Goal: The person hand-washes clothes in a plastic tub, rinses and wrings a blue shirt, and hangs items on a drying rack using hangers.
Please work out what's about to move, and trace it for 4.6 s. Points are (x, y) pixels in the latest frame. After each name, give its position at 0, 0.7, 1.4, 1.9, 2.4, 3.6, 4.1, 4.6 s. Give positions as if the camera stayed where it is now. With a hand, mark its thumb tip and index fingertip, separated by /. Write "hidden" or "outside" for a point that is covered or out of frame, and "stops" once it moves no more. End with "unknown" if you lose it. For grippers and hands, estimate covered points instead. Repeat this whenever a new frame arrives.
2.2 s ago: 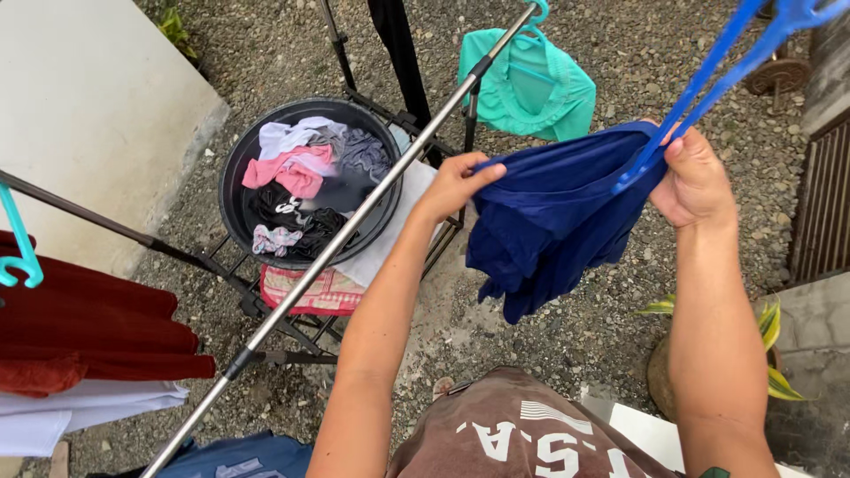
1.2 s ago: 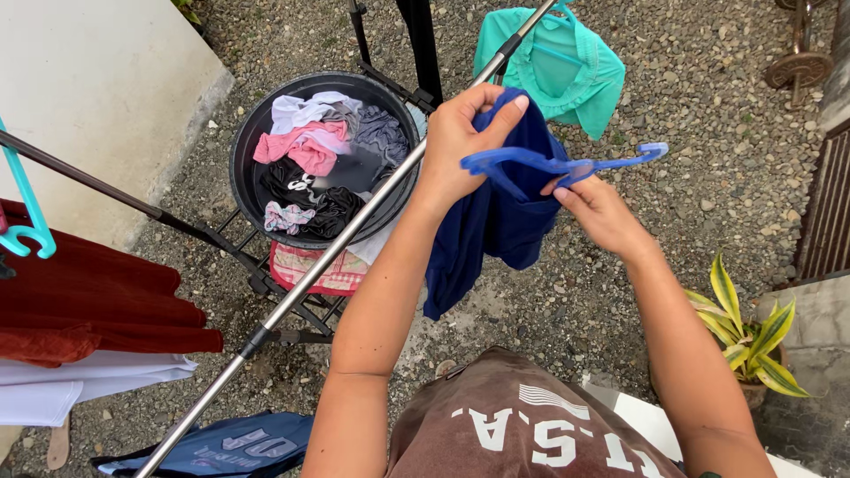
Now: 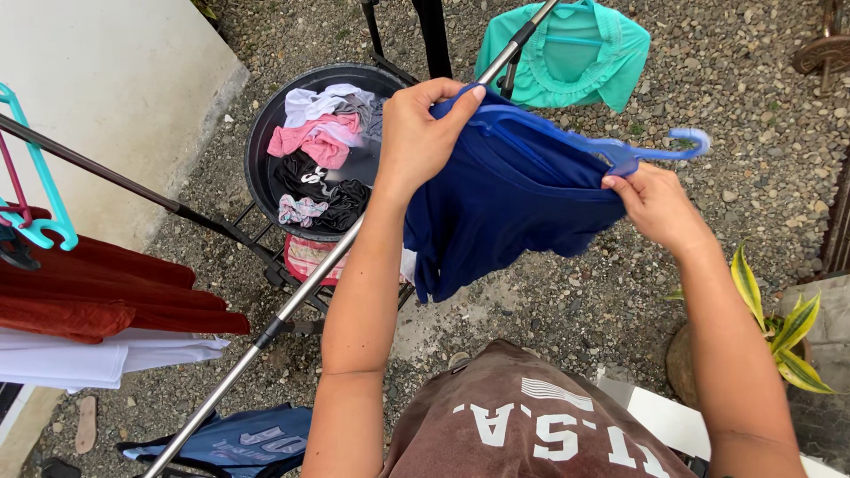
navy blue shirt: (505, 199) (564, 223) (565, 241) (552, 220) (554, 201) (601, 216) (602, 214) (578, 234)
blue plastic hanger: (584, 149) (615, 158) (590, 169) (572, 136) (565, 121) (642, 104) (622, 129) (590, 129)
left hand: (477, 90)/(469, 97) (469, 107)/(457, 103) (478, 115)/(471, 112) (511, 159)/(498, 128) (493, 153)/(474, 138) (465, 137)/(454, 119) (537, 125)/(537, 115) (498, 144)/(493, 131)
right hand: (608, 180)/(611, 181) (652, 200)/(674, 200) (633, 193)/(650, 209) (613, 163)/(625, 160) (664, 129)/(671, 109) (684, 121)/(714, 131) (645, 147)/(662, 138) (710, 178)/(703, 148)

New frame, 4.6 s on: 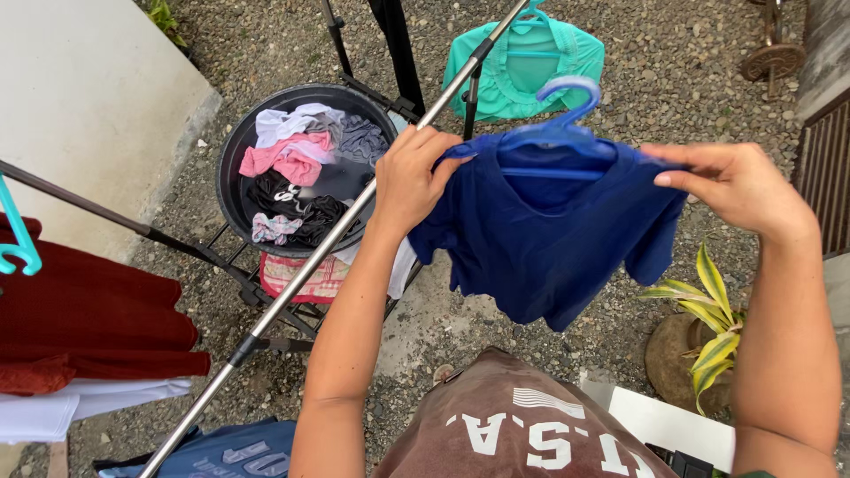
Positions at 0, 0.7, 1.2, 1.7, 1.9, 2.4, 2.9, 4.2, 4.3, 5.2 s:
navy blue shirt: (547, 239) (511, 255) (405, 338) (340, 413) (333, 410) (300, 378) (293, 385) (296, 387) (292, 392) (300, 360)
blue plastic hanger: (551, 139) (483, 221) (371, 323) (274, 405) (259, 406) (255, 391) (249, 382) (243, 367) stops
left hand: (466, 157)/(459, 145) (415, 262)/(396, 238) (329, 391)/(289, 384) (285, 437)/(247, 432) (277, 438)/(260, 427) (291, 425)/(277, 424) (267, 447)/(256, 452) outside outside (262, 433)/(255, 434)
right hand: (665, 180)/(657, 153) (543, 225)/(548, 213) (424, 320)/(424, 310) (321, 408)/(317, 405) (302, 429)/(292, 423) (306, 433)/(289, 412) (255, 364)/(247, 364) (243, 321)/(236, 326) (245, 317)/(235, 324) (257, 317)/(247, 324)

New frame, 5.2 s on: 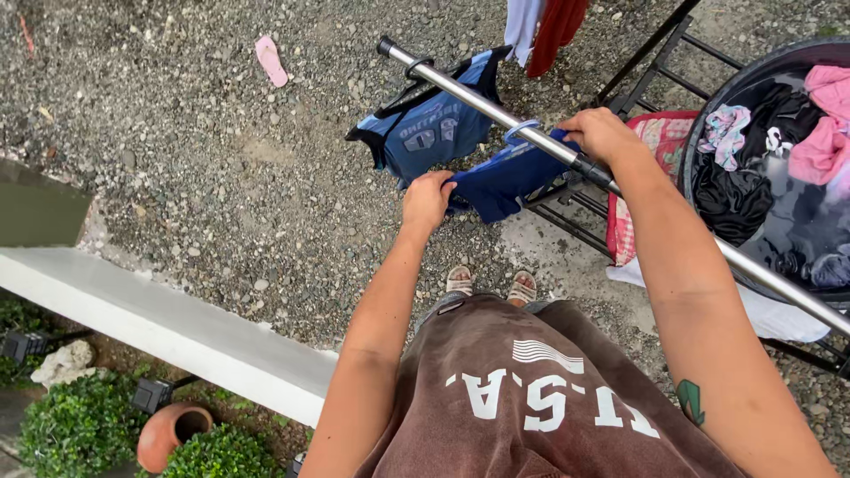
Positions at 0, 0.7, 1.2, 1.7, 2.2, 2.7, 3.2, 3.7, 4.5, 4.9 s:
navy blue shirt: (505, 179) (492, 193) (527, 187) stops
blue plastic hanger: (515, 141) (517, 148) (539, 167) stops
grey-blue garment: (826, 259) (826, 259) (826, 259) (826, 259) (826, 259) outside outside stops
pink garment: (823, 135) (823, 135) (823, 135) (823, 135) (823, 135) (823, 135) (823, 135) (826, 147) outside outside
left hand: (455, 184)/(450, 173) (454, 183)/(454, 175) (549, 186)/(535, 180) (796, 202)/(795, 188) (842, 264)/outside (819, 290)/(841, 269) (768, 218)/(777, 203) (740, 209)/(736, 204) (823, 225)/(847, 206) outside
right hand: (567, 139)/(557, 126) (562, 150)/(546, 139) (683, 158)/(688, 144) outside outside outside outside (848, 294)/(849, 294) (840, 292)/(838, 290) (844, 292)/(841, 290)

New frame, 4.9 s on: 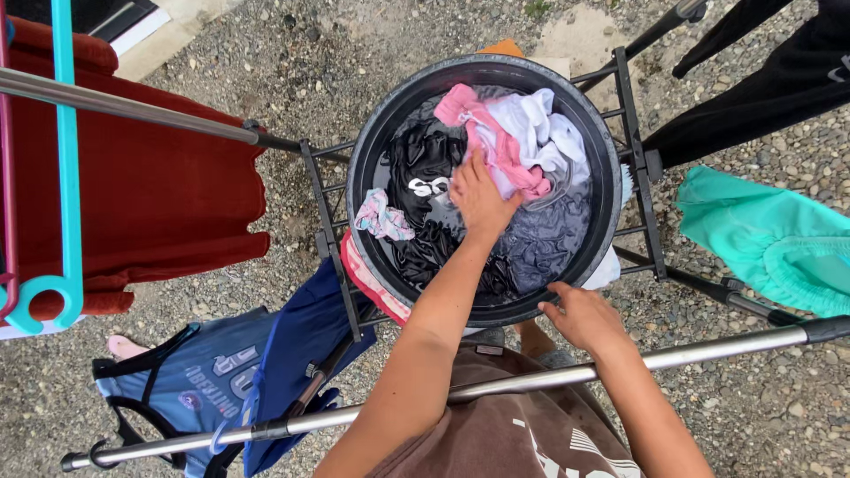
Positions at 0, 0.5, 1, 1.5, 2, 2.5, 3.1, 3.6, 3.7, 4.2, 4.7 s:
grey-blue garment: (547, 239) (547, 239) (554, 236) (518, 264) (526, 273) (532, 192) (518, 194) (526, 209) (530, 212) (519, 229) (498, 268)
plain black garment: (491, 276) (491, 276) (491, 276) (491, 276) (491, 276) (491, 276) (491, 276) (491, 276) (491, 276) (487, 310) (440, 326)
pink garment: (491, 139) (502, 128) (513, 120) (502, 324) stops
white garment: (545, 133) (561, 143) (566, 138) (570, 258) stops
left hand: (517, 196)/(472, 147) (573, 202)/(559, 160) (537, 201)/(533, 167) (469, 268)/(473, 249) (491, 280)/(490, 223) (486, 166)/(459, 129) (503, 172)/(500, 131) (510, 242)/(507, 239) (514, 283)/(528, 262) (470, 271)/(482, 254) (444, 219)/(433, 206)
right hand: (542, 307)/(552, 287) (551, 320)/(562, 302) (538, 279)/(540, 257) (535, 249)/(527, 229) (507, 251)/(507, 225) (602, 182)/(604, 174) (553, 155)/(498, 165) (568, 170)/(532, 168) (575, 178)/(539, 174) (520, 256)/(541, 203) (490, 218)/(503, 210)

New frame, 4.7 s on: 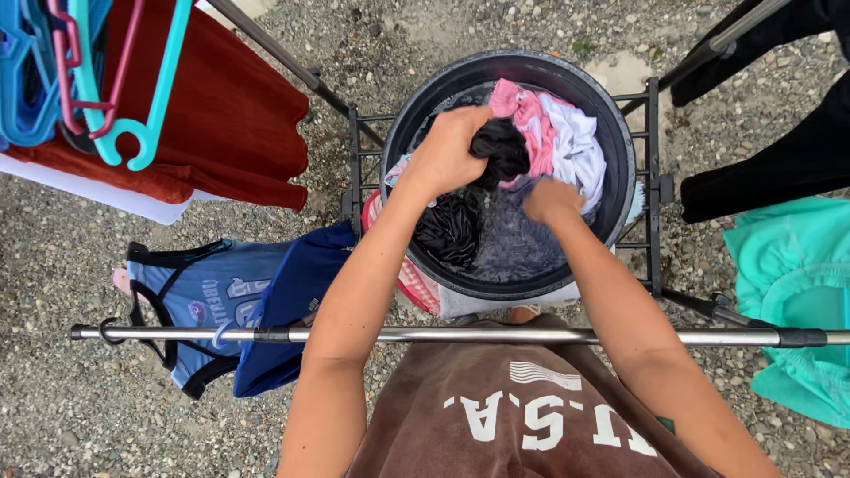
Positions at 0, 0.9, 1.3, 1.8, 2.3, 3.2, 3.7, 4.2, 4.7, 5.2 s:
grey-blue garment: (518, 239) (561, 295) stops
plain black garment: (498, 149) (524, 103) (540, 113) (517, 90) (541, 88) (545, 77) (537, 57) (571, 45) (493, 86) (460, 95)
left hand: (491, 148)/(484, 134) (495, 72)/(461, 48) (552, 83)/(508, 29) (485, 56)/(456, 41) (531, 48)/(537, 77) (531, 42)/(527, 41) outside outside (424, 2)/(483, 9) outside
right hand: (520, 193)/(532, 191) (574, 76)/(517, 81) (538, 85)/(520, 97) (573, 64)/(518, 75) (556, 58)/(552, 70) (570, 25)/outside outside outside (531, 103)/(495, 91) (563, 185)/(548, 164)

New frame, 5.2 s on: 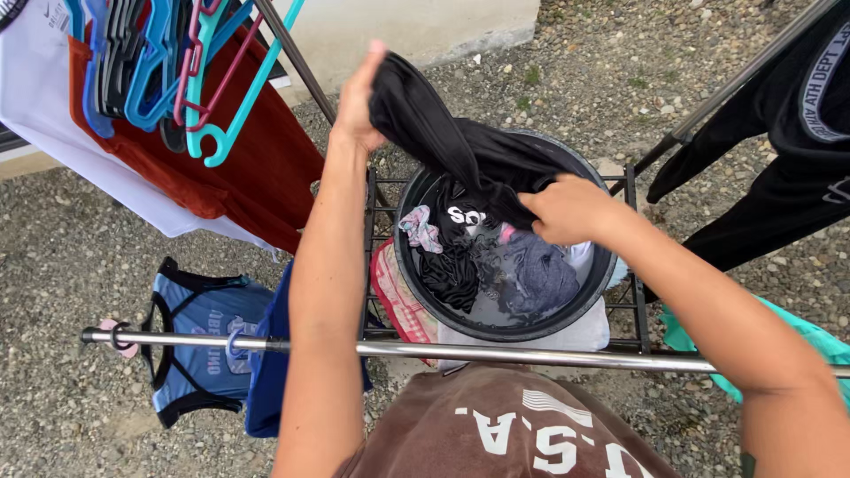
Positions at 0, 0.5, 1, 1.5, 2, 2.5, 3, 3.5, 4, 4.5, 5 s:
plain black garment: (465, 149) (496, 129) (511, 85) (565, 126) (539, 136) (518, 112) (543, 136) (531, 125) (527, 123) (523, 135) (550, 87)
left hand: (383, 55)/(415, 75) (418, 84)/(394, 70) (393, 34)/(376, 33) (558, 167)/(528, 152) (506, 125)/(478, 72) (521, 116)/(497, 90) (516, 163)/(509, 112) (516, 138)/(517, 92) (526, 165)/(529, 150) (524, 176)/(531, 170) (542, 136)/(473, 50)
right hand: (542, 230)/(530, 213) (639, 101)/(628, 94) (645, 44)/(652, 27) (589, 9)/(579, 6) (612, 58)/(622, 49) (560, 145)/(539, 156) (572, 125)/(552, 115) (543, 81)/(531, 102) (533, 81)/(544, 104) (527, 98)/(536, 119) (568, 57)/(553, 41)

